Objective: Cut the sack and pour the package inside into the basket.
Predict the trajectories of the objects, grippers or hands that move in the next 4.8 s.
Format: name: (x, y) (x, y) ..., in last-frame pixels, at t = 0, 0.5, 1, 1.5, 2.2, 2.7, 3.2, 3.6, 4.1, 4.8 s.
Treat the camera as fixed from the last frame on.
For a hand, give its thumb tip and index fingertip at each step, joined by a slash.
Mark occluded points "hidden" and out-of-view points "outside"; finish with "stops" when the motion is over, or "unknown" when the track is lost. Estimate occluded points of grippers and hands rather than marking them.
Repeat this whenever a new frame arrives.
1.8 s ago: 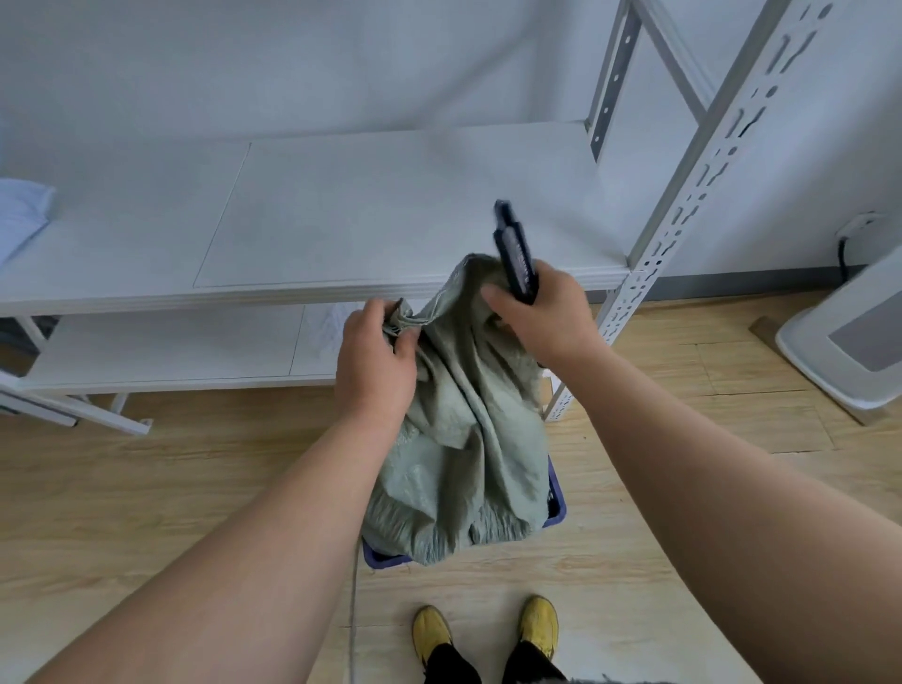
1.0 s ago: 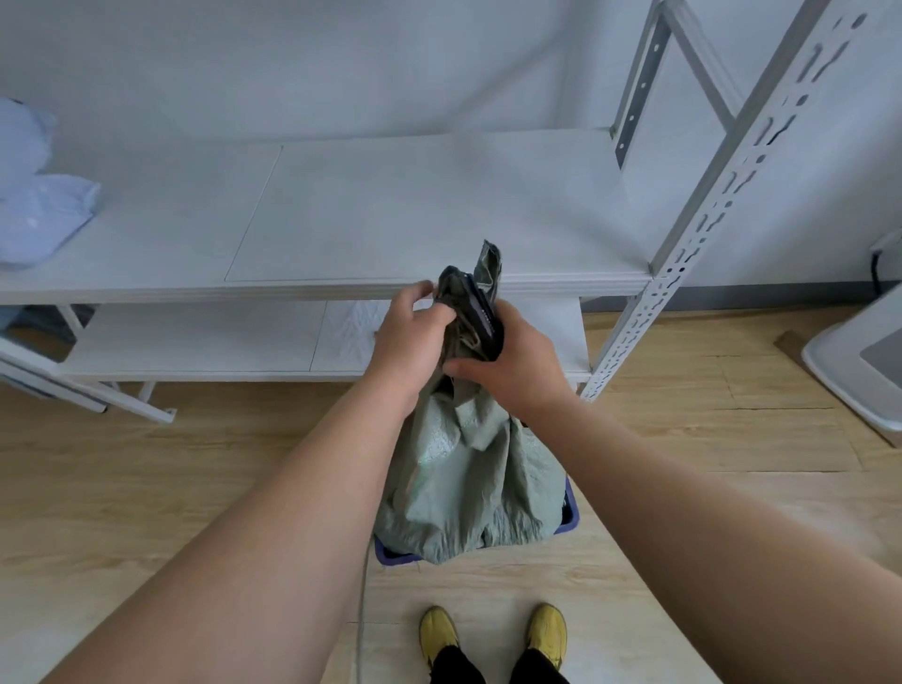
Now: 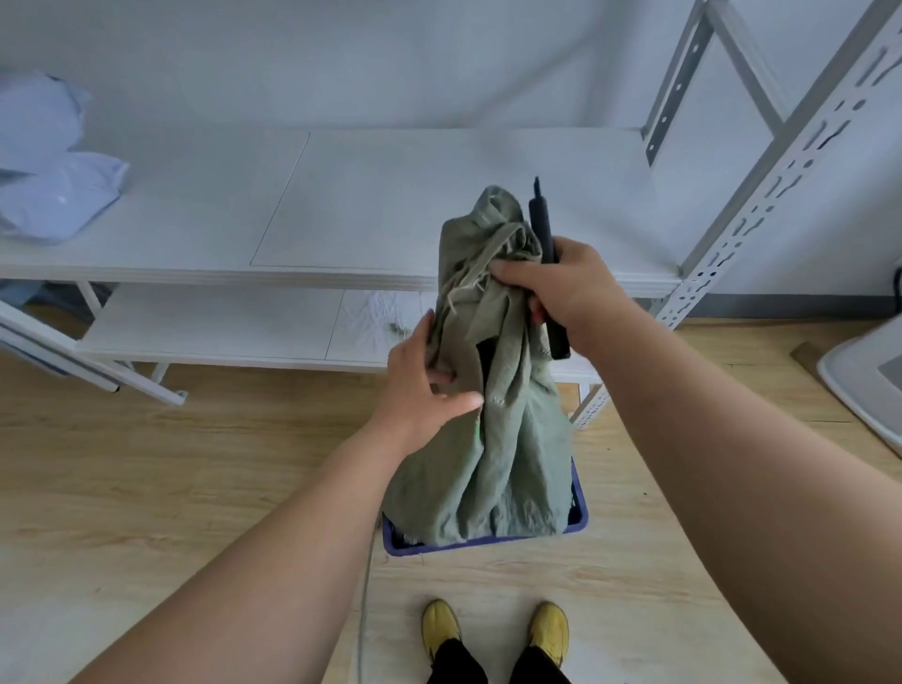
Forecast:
green woven sack: (486, 395) (479, 419) (469, 410) (471, 394) (463, 380) (456, 381) (445, 387) (448, 376) (444, 368) (452, 380)
black utility knife: (547, 268) (528, 302) (555, 333) (529, 400) (513, 365) (501, 366) (495, 369) (492, 333) (488, 318) (492, 333)
teal mailer bag: hidden hidden hidden hidden hidden hidden hidden (539, 505) (541, 493) (550, 485)
left hand: (489, 395)/(443, 315) (487, 406)/(437, 327) (461, 361)/(448, 362) (467, 405)/(444, 368) (462, 377)/(456, 373) (494, 414)/(481, 381) (442, 337)/(435, 341) (453, 309)/(452, 306) (447, 291)/(441, 291) (467, 379)/(461, 367)
right hand: (492, 268)/(512, 270) (487, 330)/(498, 328) (507, 304)/(519, 322) (484, 387)/(502, 386) (463, 340)/(480, 357) (445, 341)/(471, 357) (448, 388)/(465, 374) (450, 344)/(471, 346) (443, 328)/(459, 327) (444, 322)/(456, 334)

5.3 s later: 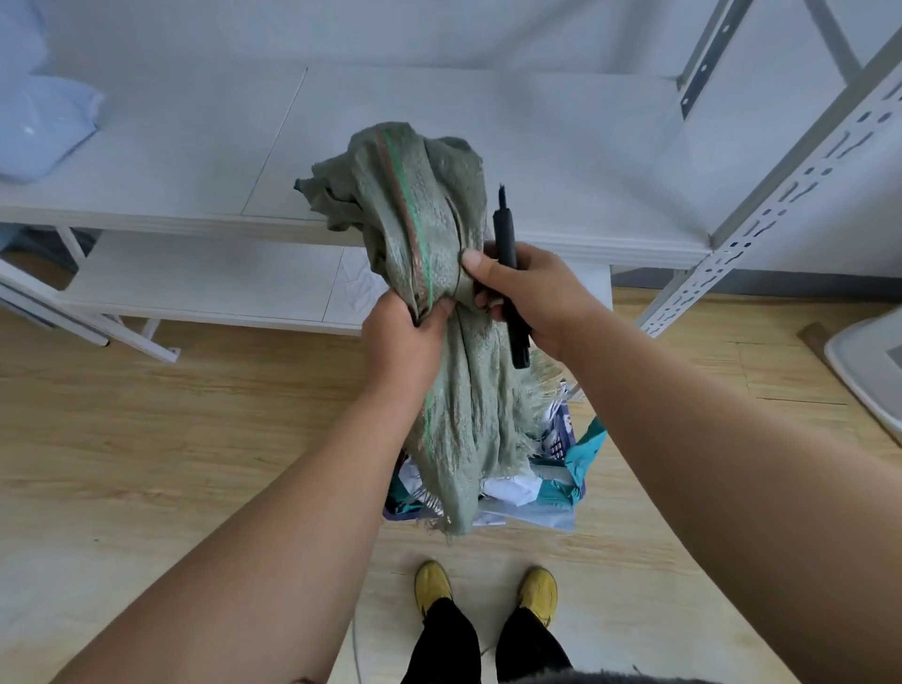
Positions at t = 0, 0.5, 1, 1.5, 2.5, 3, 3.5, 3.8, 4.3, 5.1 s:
green woven sack: (454, 324) (446, 337) (437, 328) (435, 366) (408, 366) (387, 336) (380, 343) (381, 332) (399, 355) (396, 326)
black utility knife: (510, 279) (504, 315) (503, 327) (498, 344) (448, 330) (430, 303) (430, 309) (438, 307) (460, 324) (447, 282)
teal mailer bag: (575, 465) (569, 470) (566, 474) (566, 478) (556, 485) (550, 492) (542, 499) (544, 506) (557, 501) (557, 502)
large glossy grey mailer: (510, 488) (507, 488) (508, 486) (517, 486) (507, 483) (502, 482) (495, 483) (500, 484) (505, 483) (491, 471)
flat grey mailer with label: (533, 516) (530, 519) (522, 519) (523, 519) (522, 520) (498, 526) (488, 532) (486, 535) (489, 530) (479, 528)
left hand: (444, 294)/(429, 292) (440, 315)/(421, 314) (433, 294)/(411, 309) (425, 307)/(410, 312) (418, 363)/(398, 368) (382, 335)/(368, 337) (352, 343)/(350, 329) (356, 333)/(352, 317) (384, 348)/(379, 350) (362, 324)/(354, 310)
right hand: (461, 258)/(469, 263) (458, 301)/(462, 298) (459, 314)/(464, 314) (453, 327)/(454, 330) (414, 350)/(427, 333) (395, 320)/(400, 303) (391, 325)/(393, 304) (396, 315)/(398, 294) (419, 321)/(424, 308) (408, 293)/(411, 276)

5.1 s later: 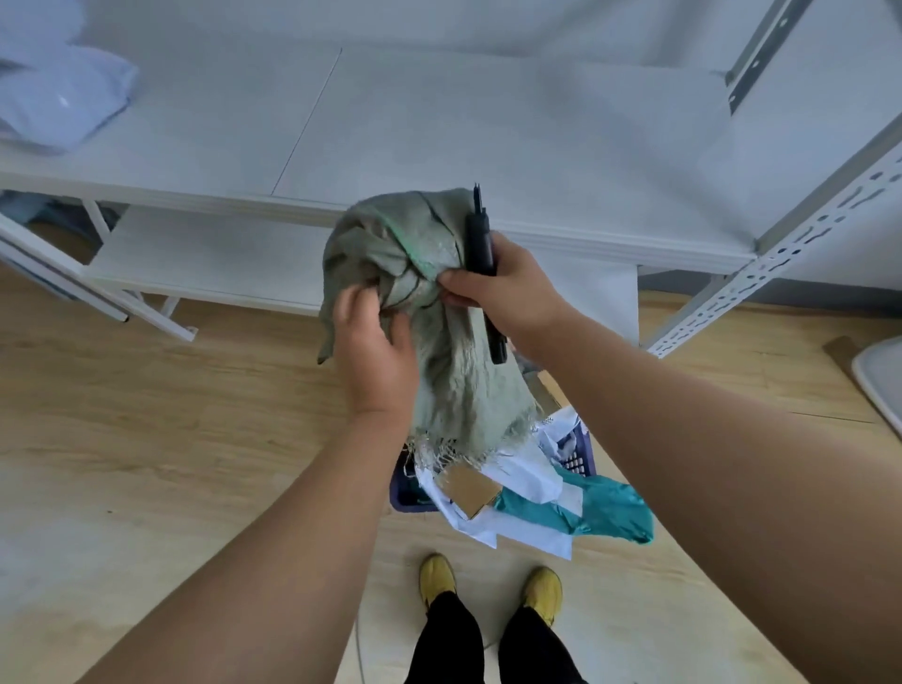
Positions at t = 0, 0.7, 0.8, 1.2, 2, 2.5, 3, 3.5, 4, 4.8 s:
green woven sack: (430, 317) (433, 323) (429, 320) (454, 372) (424, 299) (426, 301) (427, 319) (426, 290) (428, 282) (453, 228)
black utility knife: (486, 275) (495, 259) (486, 264) (514, 329) (498, 280) (506, 265) (502, 280) (516, 304) (518, 255) (570, 197)
teal mailer bag: (585, 508) (576, 512) (575, 514) (579, 522) (561, 541) (554, 572) stops
small cardboard box: (469, 487) (455, 496) (456, 499) (453, 494) (450, 505) (461, 521) (473, 526) (496, 512) (508, 536) (543, 603)
large glossy grey mailer: (521, 472) (510, 483) (520, 490) (510, 483) (493, 472) (519, 514) (536, 517) (558, 502) (554, 484) (567, 503)
flat grey mailer with label: (507, 530) (499, 545) (496, 547) (492, 540) (434, 542) (425, 541) (439, 537) (465, 534) (460, 517) (486, 523)
left hand: (395, 314)/(387, 298) (460, 372)/(418, 353) (488, 366)/(458, 341) (463, 335)/(446, 344) (462, 286)/(438, 271) (466, 291)/(455, 291) (492, 347)/(464, 324) (464, 294)/(446, 276) (480, 251)/(453, 243) (519, 195)/(477, 180)
right hand: (445, 284)/(448, 266) (452, 269)/(450, 251) (441, 275)/(443, 262) (461, 336)/(476, 301) (469, 292)/(473, 272) (484, 281)/(481, 252) (463, 288)/(467, 277) (467, 301)/(482, 291) (472, 241)/(488, 234) (516, 177)/(535, 175)

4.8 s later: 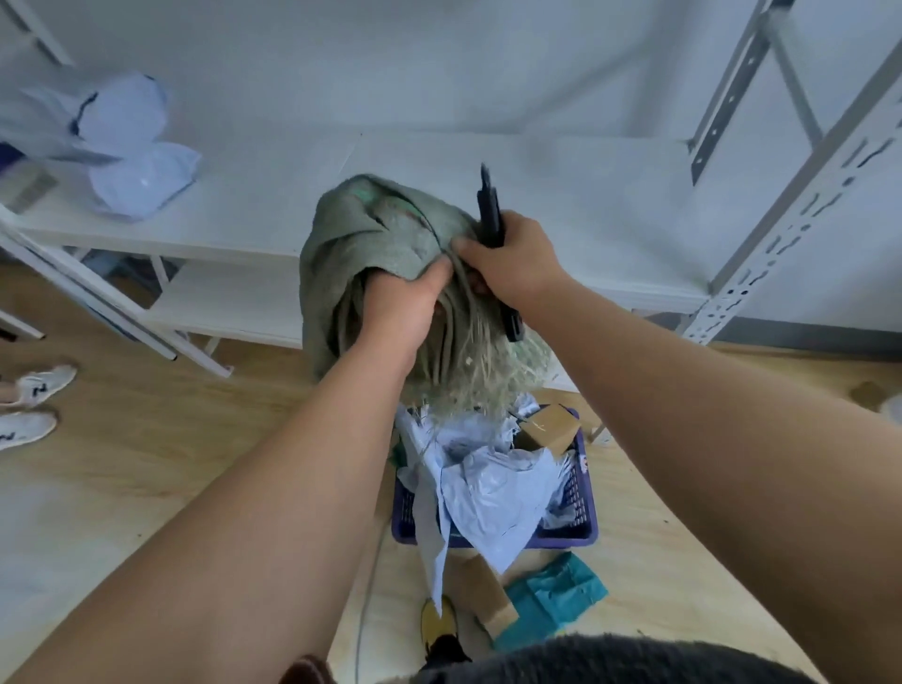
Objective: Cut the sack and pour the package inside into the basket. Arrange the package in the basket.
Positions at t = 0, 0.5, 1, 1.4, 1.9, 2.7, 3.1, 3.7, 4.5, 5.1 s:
green woven sack: (409, 275) (415, 319) (389, 323) (391, 321) (384, 351) (228, 398) (149, 378) (290, 464) (331, 490) (331, 490)
black utility knife: (498, 251) (489, 263) (464, 330) (463, 299) (431, 300) (314, 399) (321, 433) (415, 514) (498, 496) (546, 497)
large glossy grey mailer: (500, 501) (505, 517) (510, 534) (518, 613) stops
flat grey mailer with label: (430, 515) (429, 572) (348, 607) stops
thick whitish plastic parcel: (472, 430) (477, 456) (473, 471) (469, 520) (469, 520) (469, 520) (469, 520) (469, 520) (468, 524) (524, 516)
left hand: (454, 250)/(432, 240) (487, 368)/(442, 344) (403, 319)/(402, 312) (417, 298)/(410, 307) (414, 357)/(326, 276) (83, 336)/(59, 338) (110, 392)/(105, 369) (305, 496)/(322, 474) (445, 507)/(436, 504) (497, 493)/(484, 478)
right hand: (454, 238)/(470, 236) (443, 255)/(458, 259) (426, 329)/(433, 312) (437, 297)/(436, 280) (400, 313)/(391, 279) (278, 405)/(273, 372) (291, 441)/(284, 412) (400, 511)/(392, 495) (488, 501)/(488, 490) (534, 498)/(533, 486)

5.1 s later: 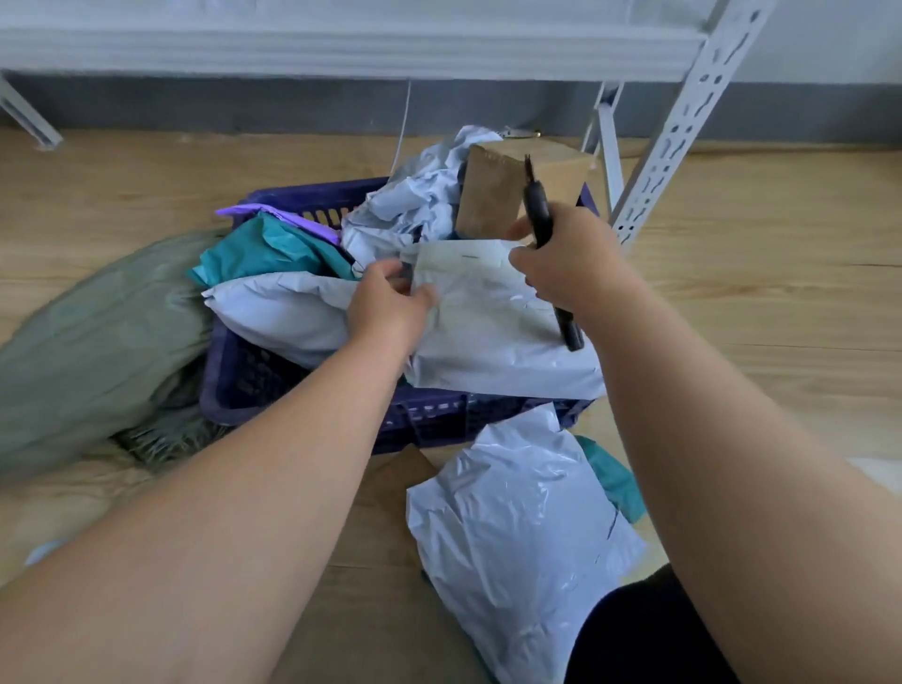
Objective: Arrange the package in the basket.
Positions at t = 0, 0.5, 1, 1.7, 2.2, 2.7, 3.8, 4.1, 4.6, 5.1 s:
black utility knife: (547, 247) (524, 261) (503, 367) (462, 450) (449, 229) (391, 215) (384, 415) (441, 481) (306, 390) (283, 219)
small cardboard box: (396, 482) (396, 482) (396, 482) (396, 482) (396, 482) (396, 482) (418, 509) (415, 507) (258, 463) (244, 321)
large glossy grey mailer: (519, 536) (519, 536) (519, 536) (514, 563) (337, 349) (312, 229) (338, 262) stops
left hand: (432, 275)/(402, 261) (482, 325)/(462, 293) (471, 455)/(472, 453) (466, 509)/(427, 458) (254, 297)/(272, 288) (204, 269)/(182, 269) (389, 487)/(371, 493) (411, 496)/(414, 509) (268, 481)/(250, 512) (278, 347)/(255, 370)
right hand: (518, 249)/(512, 235) (527, 283)/(518, 271) (515, 391)/(495, 401) (468, 473)/(469, 463) (427, 241)/(427, 215) (418, 241)/(391, 180) (422, 439)/(413, 427) (446, 505)/(447, 493) (292, 426)/(291, 409) (275, 264)/(254, 259)

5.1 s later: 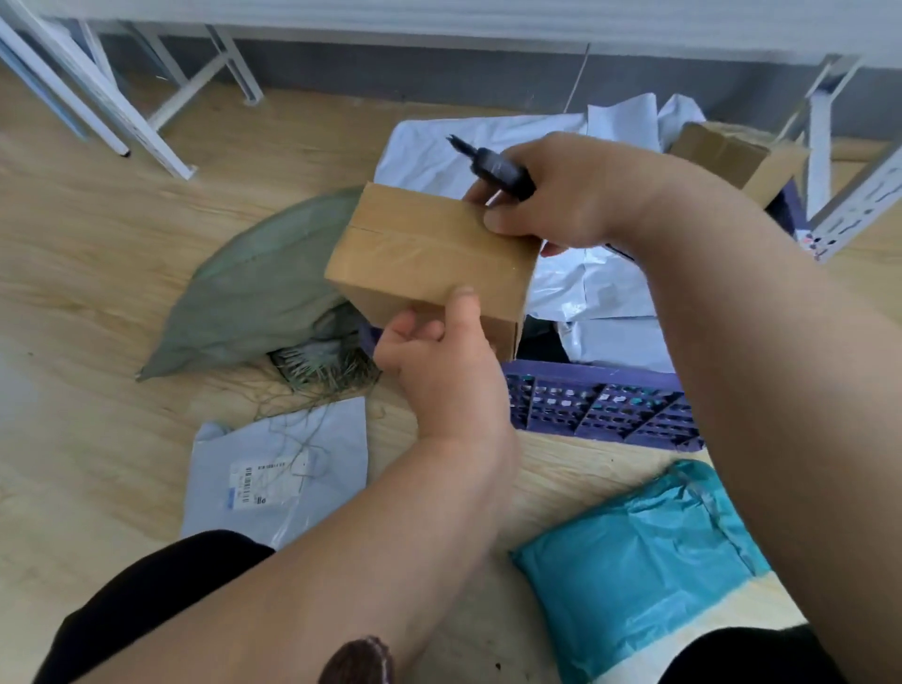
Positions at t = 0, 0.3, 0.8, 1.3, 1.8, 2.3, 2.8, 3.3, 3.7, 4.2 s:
black utility knife: (499, 172) (480, 201) (496, 243) (625, 422) (595, 531) (529, 463) (508, 454) (437, 404) (553, 277) (751, 277)
teal mailer bag: (634, 564) (634, 564) (634, 564) (634, 564) (645, 563) (526, 523) (481, 527) (396, 437) (479, 348) (673, 288)
small cardboard box: (434, 265) (443, 286) (466, 295) (457, 318) stops
flat grey mailer with label: (276, 472) (276, 472) (276, 472) (276, 472) (276, 472) (276, 472) (203, 442) (187, 378) (342, 25) outside
left hand: (464, 294)/(429, 313) (446, 279)/(365, 263) (477, 302)/(451, 280) (573, 466)/(575, 464) (567, 531)/(558, 504) (424, 481)/(413, 461) (374, 503)/(354, 491) (302, 376)/(289, 353) (361, 157)/(375, 80) (648, 185)/(706, 173)
right hand: (481, 214)/(460, 208) (496, 223)/(454, 213) (504, 262)/(485, 253) (632, 462)/(621, 468) (636, 538)/(587, 490) (537, 478)/(546, 472) (500, 465)/(517, 464) (429, 410)/(446, 400) (524, 277)/(541, 292) (739, 211)/(728, 210)

